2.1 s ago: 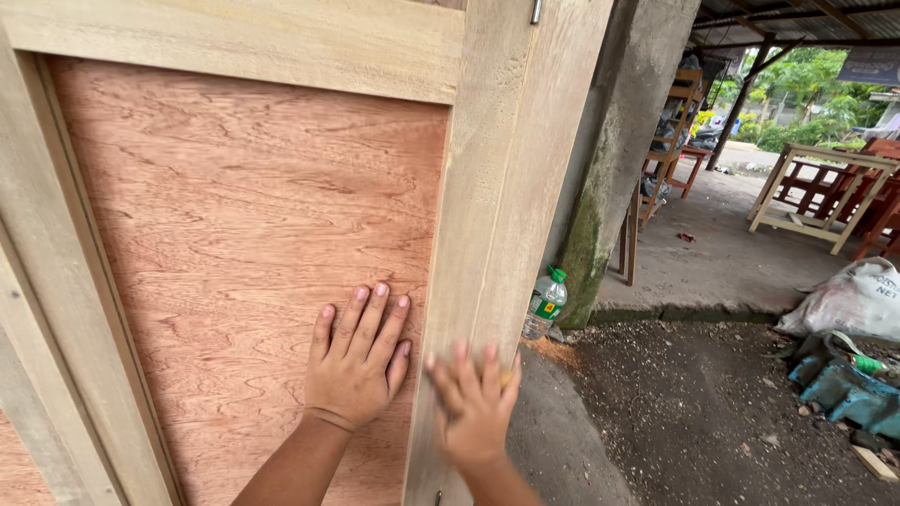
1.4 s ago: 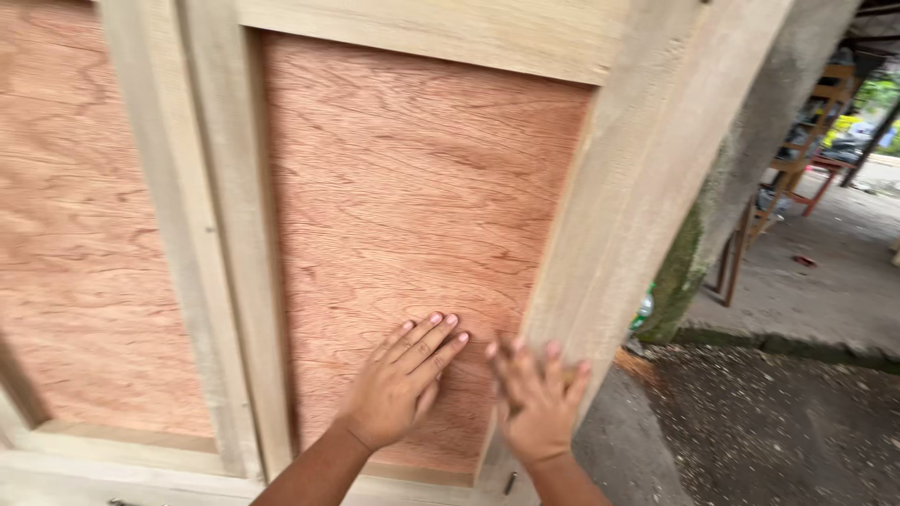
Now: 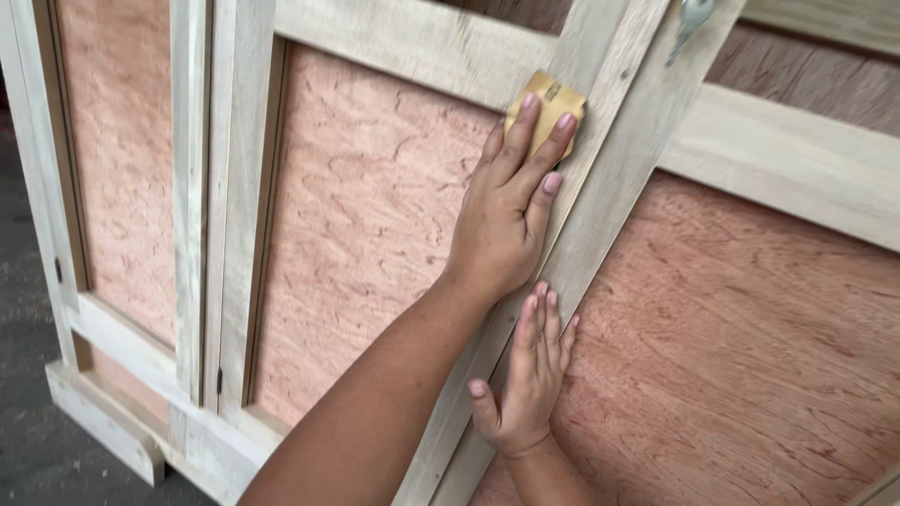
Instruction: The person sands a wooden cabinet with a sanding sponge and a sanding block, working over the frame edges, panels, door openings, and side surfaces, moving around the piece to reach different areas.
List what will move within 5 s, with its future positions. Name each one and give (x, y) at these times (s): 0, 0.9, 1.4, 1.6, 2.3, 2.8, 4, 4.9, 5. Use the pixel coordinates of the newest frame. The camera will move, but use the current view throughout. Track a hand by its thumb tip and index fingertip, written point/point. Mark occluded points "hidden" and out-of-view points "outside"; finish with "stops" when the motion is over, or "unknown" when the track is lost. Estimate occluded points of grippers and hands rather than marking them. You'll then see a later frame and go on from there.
folded yellow and black sandpaper: (547, 115) (464, 353) (248, 420) (325, 481) (332, 481) (333, 466) (257, 51) (467, 43) (398, 26)
left hand: (552, 178)/(565, 124) (469, 404)/(468, 372) (284, 421)/(255, 415) (349, 504)/(326, 484) (356, 496)/(322, 482) (349, 474)/(330, 449) (272, 88)/(259, 52) (467, 103)/(476, 56) (399, 72)/(413, 18)
right hand: (473, 379)/(537, 295) (498, 321)/(533, 270) (482, 344)/(525, 288) (484, 346)/(528, 289) (475, 339)/(514, 283) (469, 341)/(509, 287) (459, 353)/(488, 315) (453, 354)/(479, 316) (445, 364)/(471, 325)

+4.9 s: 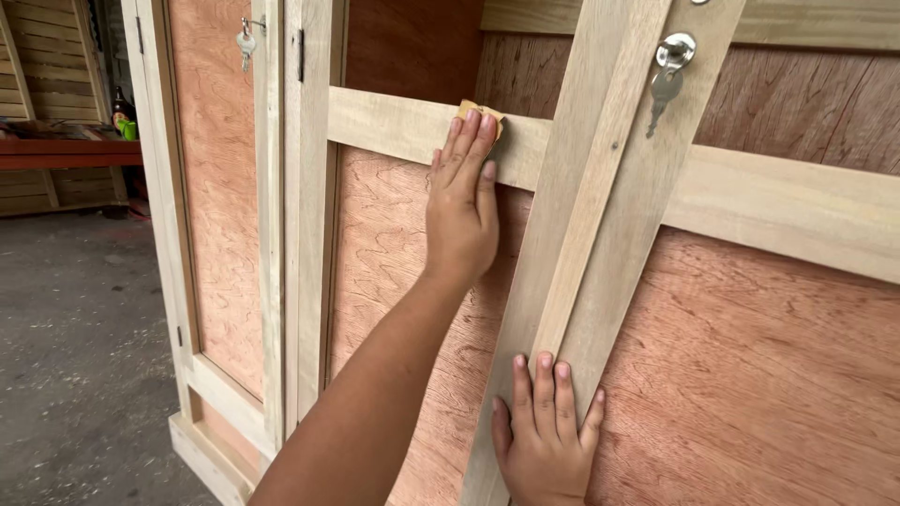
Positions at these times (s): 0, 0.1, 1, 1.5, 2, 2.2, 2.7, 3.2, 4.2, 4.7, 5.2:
folded yellow and black sandpaper: (481, 121) (422, 116) (504, 262) (483, 230) (541, 240) outside (604, 118) (629, 45) outside outside outside
left hand: (486, 171)/(491, 130) (426, 153)/(434, 108) (525, 270)/(525, 271) (524, 252)/(529, 222) (574, 239)/(579, 252) outside (607, 116)/(640, 152) (642, 60)/(664, 96) outside outside outside
right hand: (500, 405)/(523, 366) (494, 416)/(516, 375) (480, 230)/(510, 140) (471, 174)/(517, 126) (569, 4)/outside outside outside outside/(836, 37) outside/(456, 5) outside outside

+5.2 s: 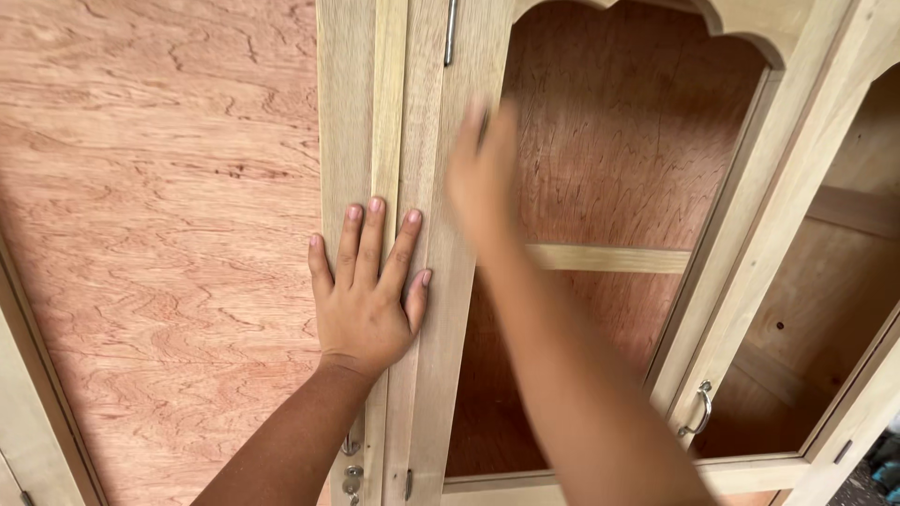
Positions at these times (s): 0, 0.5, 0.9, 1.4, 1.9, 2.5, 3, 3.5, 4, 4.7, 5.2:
folded yellow and black sandpaper: (485, 124) (451, 381) (462, 332) (424, 243) (394, 259) (385, 264) outside (390, 208) (401, 326) (432, 269) (449, 141)
left hand: (422, 271)/(413, 214) (420, 270)/(412, 212) (387, 269)/(373, 216) (298, 283)/(298, 234) (326, 282)/(326, 234) (311, 293)/(317, 250) (300, 244)/(302, 205) (274, 283)/(285, 235) (294, 337)/(307, 286) (330, 357)/(341, 308) (342, 373)/(349, 322)
right hand: (473, 107)/(477, 123) (442, 371)/(452, 361) (453, 332)/(480, 296) (367, 293)/(384, 237) (353, 315)/(347, 256) (338, 315)/(344, 259) outside (335, 249)/(350, 190) (343, 362)/(363, 314) (391, 317)/(401, 267) (408, 185)/(431, 138)

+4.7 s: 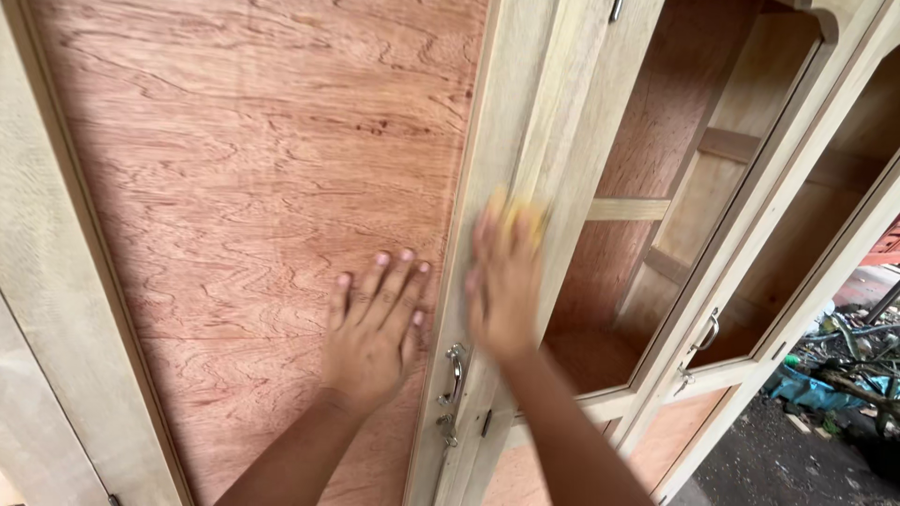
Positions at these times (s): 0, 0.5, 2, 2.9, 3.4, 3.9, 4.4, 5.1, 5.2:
folded yellow and black sandpaper: (516, 222) (558, 94) (439, 493) (440, 500) (404, 465) (103, 505) (203, 471) outside outside
left hand: (416, 314)/(423, 266) (433, 328)/(436, 278) (387, 504)/(374, 462) (419, 498)/(424, 494) (431, 482)/(430, 485) outside outside/(182, 489) outside outside
right hand: (473, 270)/(483, 221) (506, 139)/(536, 91) (450, 478)/(430, 471) (457, 487)/outside (453, 505)/outside outside outside outside outside

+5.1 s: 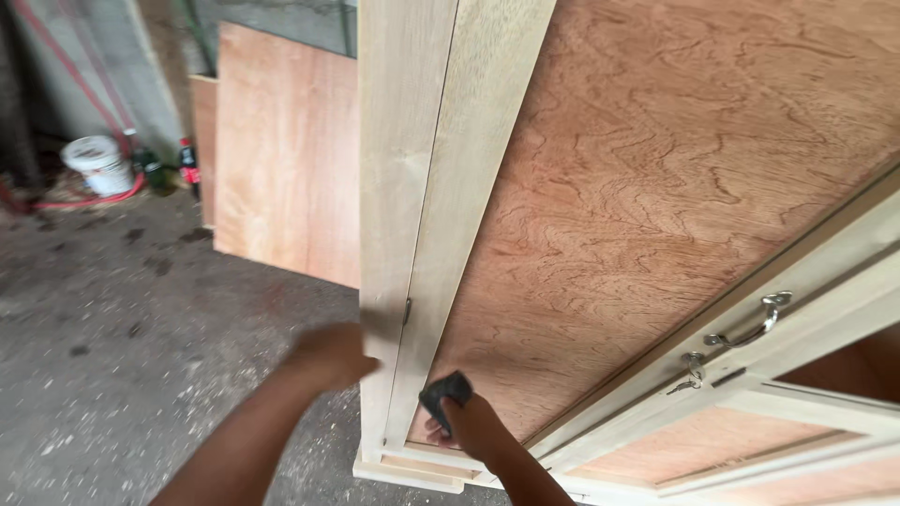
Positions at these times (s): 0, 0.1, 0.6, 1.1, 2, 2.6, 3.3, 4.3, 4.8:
folded yellow and black sandpaper: (446, 396) (443, 378) (456, 333) (438, 365) (480, 319) (445, 349) (485, 332) (445, 364) (453, 366)
left hand: (378, 365)/(349, 363) (358, 332)/(333, 308) (428, 284)/(395, 210) (439, 300)/(398, 214) (438, 298)/(397, 215) (439, 299)/(395, 216) (435, 301)/(395, 217) stops
right hand: (448, 392)/(435, 400) (440, 383)/(435, 398) (450, 347)/(449, 350) (435, 370)/(438, 374) (474, 337)/(482, 335) (439, 356)/(445, 357) (476, 350)/(482, 351) (445, 368)/(444, 361) (449, 375)/(452, 372)

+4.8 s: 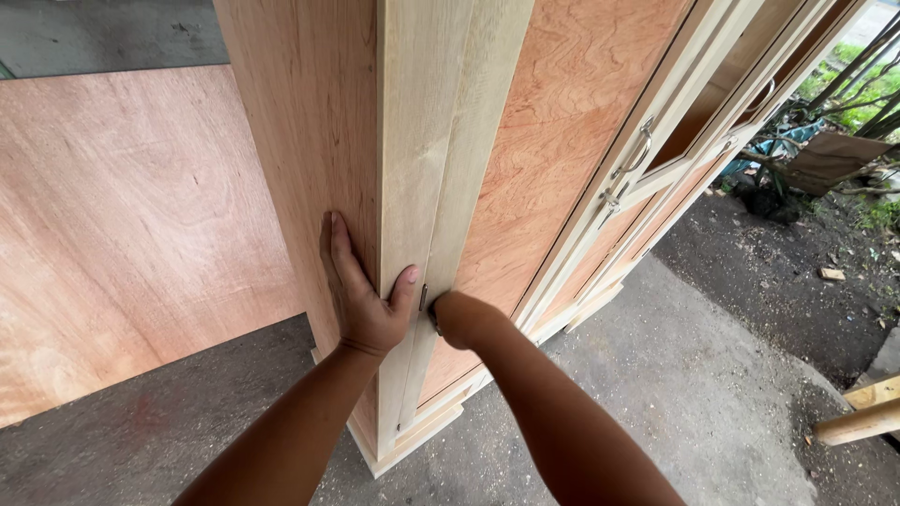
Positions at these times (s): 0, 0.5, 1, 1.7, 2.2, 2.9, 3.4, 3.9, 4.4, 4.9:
folded yellow and black sandpaper: (435, 316) (442, 295) (426, 336) (409, 312) (409, 316) (403, 349) (386, 388) (385, 349) (379, 299) (394, 303)
left hand: (414, 265)/(332, 219) (415, 266)/(334, 218) (414, 266)/(333, 216) (374, 323)/(374, 312) (370, 324)/(370, 315) (379, 337)/(376, 318) (389, 375)/(386, 368) (392, 342)/(380, 347) (399, 310)/(388, 304) (403, 313)/(401, 299)
right hand: (438, 324)/(435, 322) (454, 303)/(443, 309) (424, 341)/(421, 348) (411, 340)/(416, 338) (409, 326)/(404, 335) (403, 367)/(398, 359) (399, 357)/(397, 362) (402, 348)/(394, 372) (431, 333)/(422, 352) (429, 317)/(416, 323)

